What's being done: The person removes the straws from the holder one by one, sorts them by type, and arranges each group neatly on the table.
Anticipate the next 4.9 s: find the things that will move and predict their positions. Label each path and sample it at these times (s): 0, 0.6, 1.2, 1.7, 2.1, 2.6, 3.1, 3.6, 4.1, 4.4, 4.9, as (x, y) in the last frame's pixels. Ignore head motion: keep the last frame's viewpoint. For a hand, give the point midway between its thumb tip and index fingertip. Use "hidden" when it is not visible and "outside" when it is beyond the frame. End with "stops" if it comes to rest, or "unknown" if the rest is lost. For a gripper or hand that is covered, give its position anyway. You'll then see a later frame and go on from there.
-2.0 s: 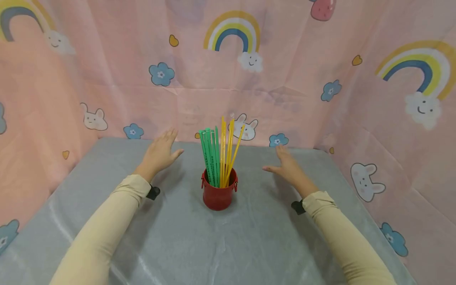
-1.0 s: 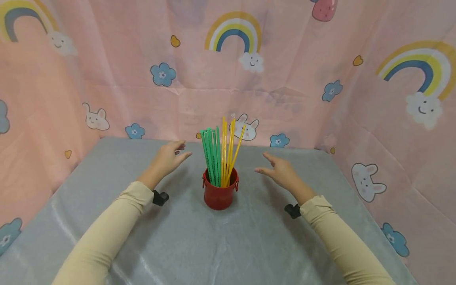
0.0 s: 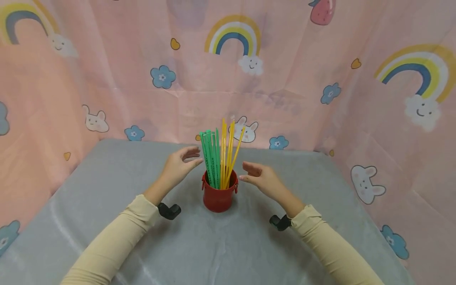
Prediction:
green wrapped straw: (207, 162) (207, 162) (207, 162) (207, 161) (207, 162) (205, 161) (202, 154) (202, 148) (200, 140) (199, 135) (191, 131)
left hand: (209, 153) (210, 151) (212, 152) (214, 152) (214, 152) (211, 149) (209, 141) (207, 131) (204, 123) (202, 117) (194, 112)
right hand: (247, 169) (244, 172) (241, 172) stops

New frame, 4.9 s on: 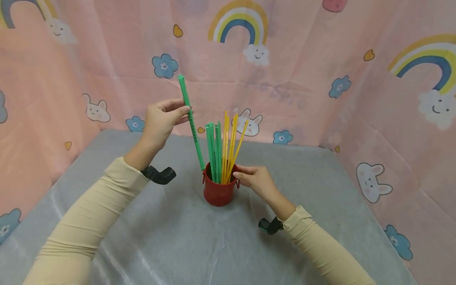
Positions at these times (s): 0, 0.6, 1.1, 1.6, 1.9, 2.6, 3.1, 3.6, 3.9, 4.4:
green wrapped straw: (192, 125) (188, 138) (187, 148) (186, 162) (186, 168) (188, 177) (188, 185) (188, 186) stops
left hand: (197, 105) (194, 117) (194, 127) (197, 139) (197, 145) (199, 155) (199, 163) (200, 165) stops

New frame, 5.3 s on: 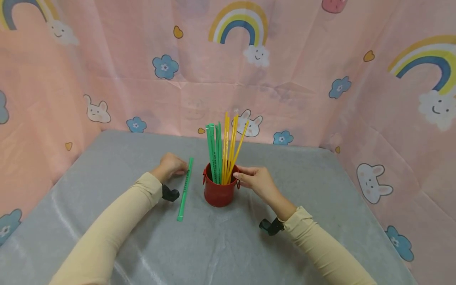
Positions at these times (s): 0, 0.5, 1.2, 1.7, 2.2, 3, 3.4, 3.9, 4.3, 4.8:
green wrapped straw: (212, 157) (212, 157) (212, 157) (212, 157) (212, 157) (208, 154) (207, 150) (205, 144) (201, 138) (188, 131)
left hand: (195, 166) (198, 154) (212, 147) (217, 146) (218, 146) (215, 141) (213, 136) (210, 128) (204, 122) (189, 113)

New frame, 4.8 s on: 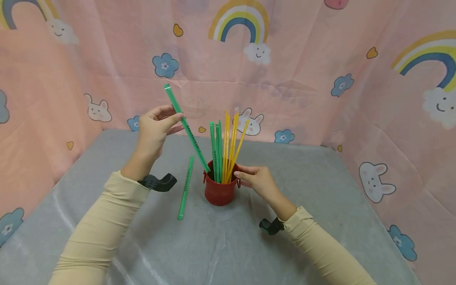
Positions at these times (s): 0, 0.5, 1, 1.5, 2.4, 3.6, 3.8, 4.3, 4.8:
green wrapped straw: (188, 130) (182, 128) (182, 138) (184, 152) (181, 168) (179, 184) (178, 185) stops
left hand: (189, 112) (183, 109) (186, 117) (191, 131) (192, 146) (191, 163) (190, 165) stops

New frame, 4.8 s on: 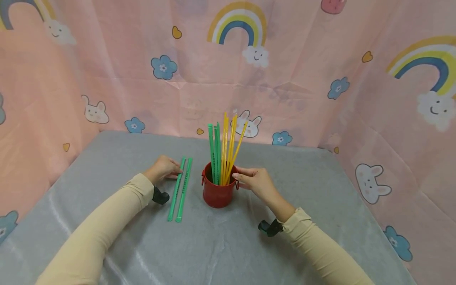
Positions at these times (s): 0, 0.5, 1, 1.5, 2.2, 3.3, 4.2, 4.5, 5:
green wrapped straw: (213, 157) (213, 157) (213, 157) (213, 157) (213, 157) (213, 157) (206, 147) (204, 144) (201, 137)
left hand: (189, 170) (187, 169) (187, 169) (192, 152) (208, 145) (220, 143) (212, 130) (208, 124) (205, 117)

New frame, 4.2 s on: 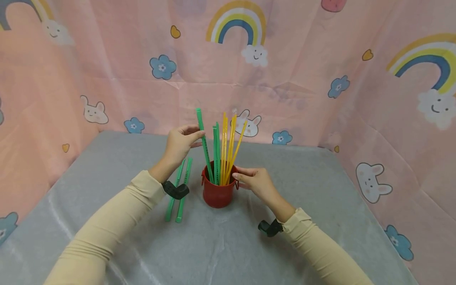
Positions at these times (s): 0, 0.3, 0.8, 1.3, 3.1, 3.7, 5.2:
green wrapped straw: (205, 147) (203, 144) (200, 137) (193, 128) (169, 168) (167, 181) (167, 188)
left hand: (211, 130) (207, 124) (204, 117) (194, 108) (179, 143) (182, 158) (181, 166)

